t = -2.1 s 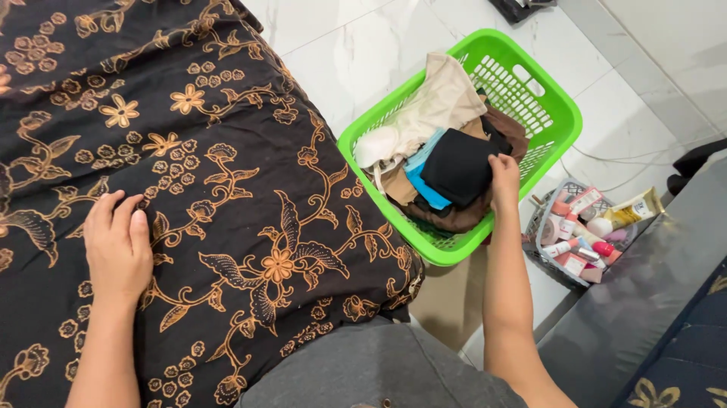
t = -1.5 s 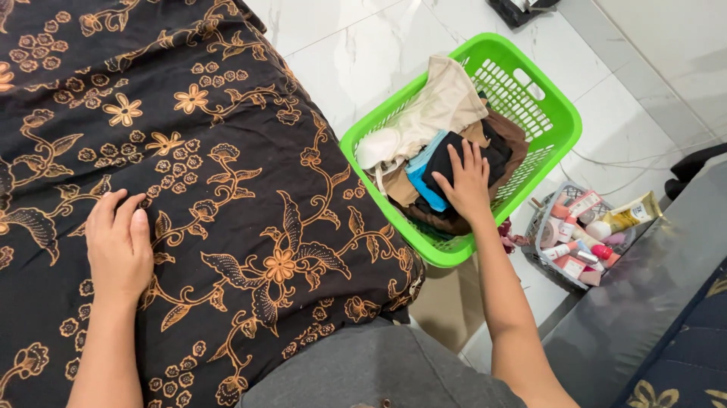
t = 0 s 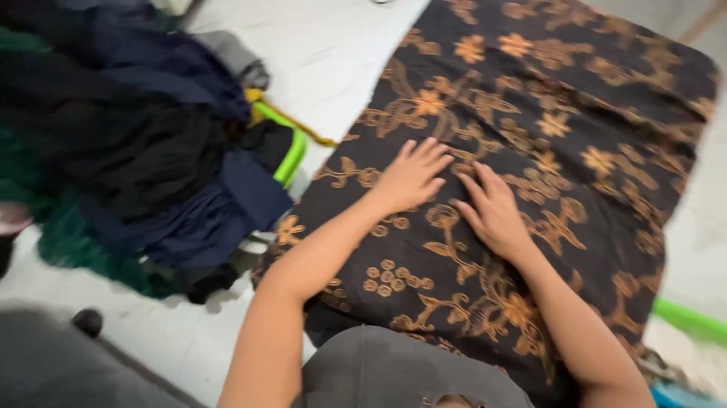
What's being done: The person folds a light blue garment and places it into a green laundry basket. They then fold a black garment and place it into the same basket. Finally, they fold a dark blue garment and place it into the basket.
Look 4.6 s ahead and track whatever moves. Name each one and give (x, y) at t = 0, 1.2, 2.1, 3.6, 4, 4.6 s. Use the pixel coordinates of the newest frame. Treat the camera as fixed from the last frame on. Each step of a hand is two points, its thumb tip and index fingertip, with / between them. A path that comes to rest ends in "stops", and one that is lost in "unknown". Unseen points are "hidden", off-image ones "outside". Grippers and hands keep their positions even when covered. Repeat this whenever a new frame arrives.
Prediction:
dark blue-gray shirt: hidden hidden hidden hidden (124, 25) (151, 145)
left hand: (443, 183)/(450, 160) (444, 180)/(450, 158) (145, 145)/(111, 123) unknown
right hand: (457, 204)/(460, 175) (459, 206)/(459, 179) (458, 206)/(458, 179) (466, 205)/(462, 180) (463, 201)/(458, 179) (337, 234)/(340, 151)

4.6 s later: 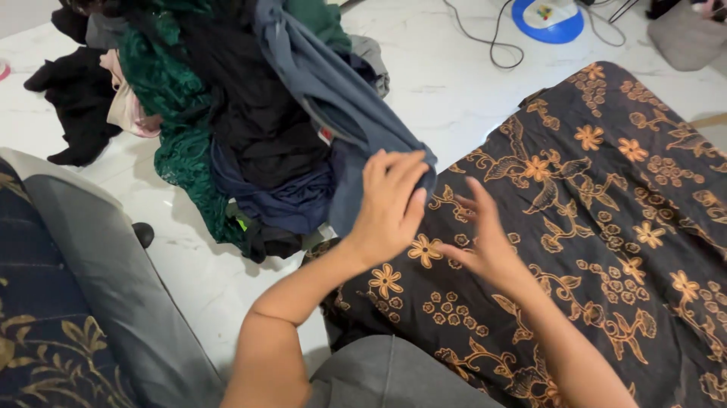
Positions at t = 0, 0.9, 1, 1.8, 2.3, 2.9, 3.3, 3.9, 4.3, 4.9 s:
dark blue-gray shirt: (346, 113) (556, 226) (589, 241) outside (596, 307) (601, 295) (603, 295) (648, 306) (628, 288) (647, 304)
left hand: (424, 191)/(427, 166) (546, 157)/(552, 153) (600, 291)/(610, 224) outside (534, 204)/(537, 175) (608, 230)/(608, 231) (637, 238)/(641, 236) (657, 257)/(671, 259) (651, 202)/(662, 197) (670, 240)/(674, 230)
right hand: (435, 251)/(474, 180) (674, 225)/(685, 215) (705, 250)/(713, 242) outside (699, 291)/outside (700, 269)/(723, 268) (667, 285)/(666, 276) outside outside/(725, 277) outside

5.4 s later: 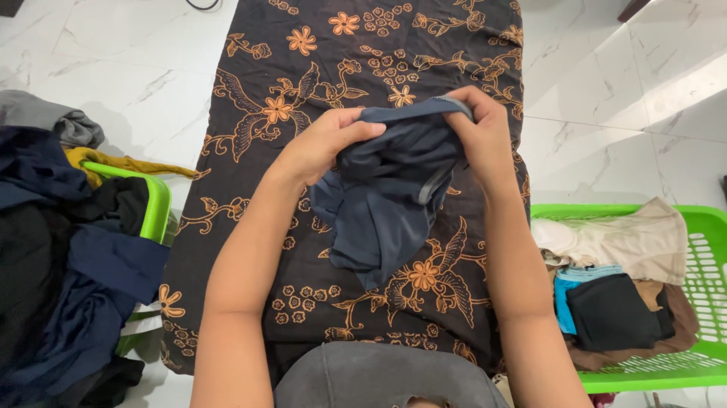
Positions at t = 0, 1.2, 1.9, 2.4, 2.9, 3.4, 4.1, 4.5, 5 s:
dark blue-gray shirt: (389, 187) (377, 176) (371, 176) (366, 173) (370, 173) (370, 171) (371, 169) (374, 172) (393, 170)
left hand: (382, 129)/(394, 121) (358, 97)/(365, 89) (363, 103)/(363, 98) (348, 88)/(360, 86) (344, 80)/(374, 87) (374, 97)/(385, 91) (367, 92)/(375, 81) (395, 135)/(392, 106) (376, 157)/(367, 156)
right hand: (442, 110)/(438, 101) (426, 104)/(440, 79) (392, 137)/(389, 104) (369, 157)/(379, 110) (405, 117)/(401, 118) (407, 121)/(405, 127) (392, 138)/(415, 86) (421, 113)/(413, 112) (507, 80)/(491, 87)

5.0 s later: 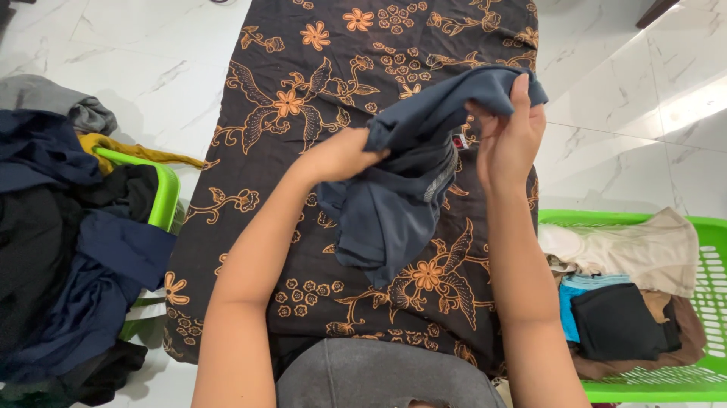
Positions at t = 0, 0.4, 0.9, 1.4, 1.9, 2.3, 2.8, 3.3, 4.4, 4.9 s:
dark blue-gray shirt: (403, 168) (374, 154) (384, 177) (409, 109) (388, 115) (390, 174) (422, 137) (408, 134) (392, 154) (410, 150)
left hand: (387, 154)/(378, 153) (352, 82)/(353, 78) (377, 94)/(386, 97) (426, 119)/(374, 80) (319, 68)/(330, 48) (385, 136)/(413, 124) (418, 145)/(395, 71) (374, 112)/(352, 48) (356, 110)/(369, 103) (405, 155)/(417, 123)
right hand: (524, 80)/(507, 87) (495, 82)/(526, 65) (406, 135)/(411, 145) (442, 107)/(443, 100) (450, 124)/(457, 114) (395, 153)/(396, 145) (452, 121)/(446, 119) (470, 128)/(455, 122) (411, 161)/(416, 132) (443, 122)/(440, 126)

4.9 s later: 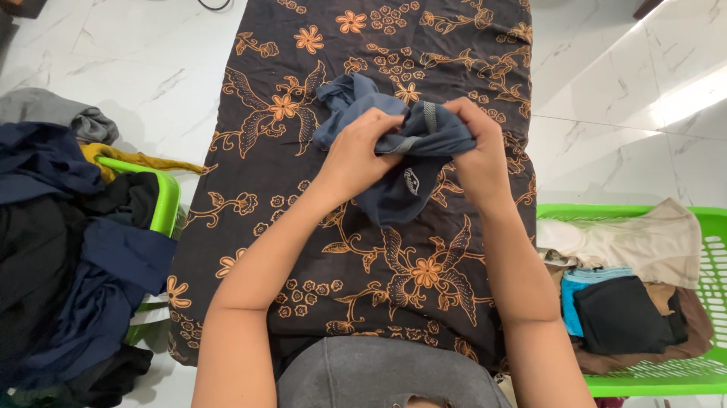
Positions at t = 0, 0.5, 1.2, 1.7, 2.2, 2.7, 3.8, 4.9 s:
dark blue-gray shirt: (403, 147) (389, 148) (386, 150) (386, 152) (378, 147) (413, 134) (391, 123) (389, 133)
left hand: (400, 152)/(410, 120) (372, 122)/(386, 109) (388, 131)/(394, 105) (387, 163)/(392, 154) (390, 113)/(397, 114) (384, 130)/(378, 82) (439, 175)/(435, 139) (353, 85)/(359, 77)
right hand: (433, 118)/(431, 122) (421, 139)/(421, 126) (405, 158)/(420, 137) (413, 136)/(407, 103) (389, 172)/(405, 125) (501, 79)/(501, 93) (394, 153)/(403, 149) (441, 114)/(425, 107)

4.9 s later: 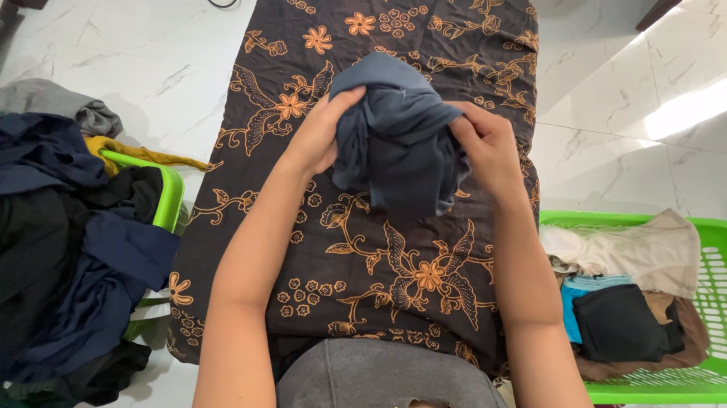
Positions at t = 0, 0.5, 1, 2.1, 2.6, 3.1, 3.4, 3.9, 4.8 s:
dark blue-gray shirt: (398, 136) (384, 135) (380, 137) (387, 132) (441, 146) (410, 153) (397, 145) (376, 125) (354, 161)
left hand: (363, 87)/(369, 80) (357, 94)/(369, 91) (362, 96)/(370, 93) (361, 88)/(393, 86) (364, 88)/(369, 84) (410, 123)/(389, 108) (381, 124)/(388, 108) (315, 75)/(314, 83) (448, 205)/(438, 169)
right hand: (450, 119)/(435, 112) (433, 147)/(432, 123) (487, 102)/(482, 105) (423, 150)/(413, 126) (592, 89)/(590, 118) (487, 106)/(480, 118) (466, 117)/(463, 125) (476, 101)/(474, 98) (444, 116)/(443, 132)

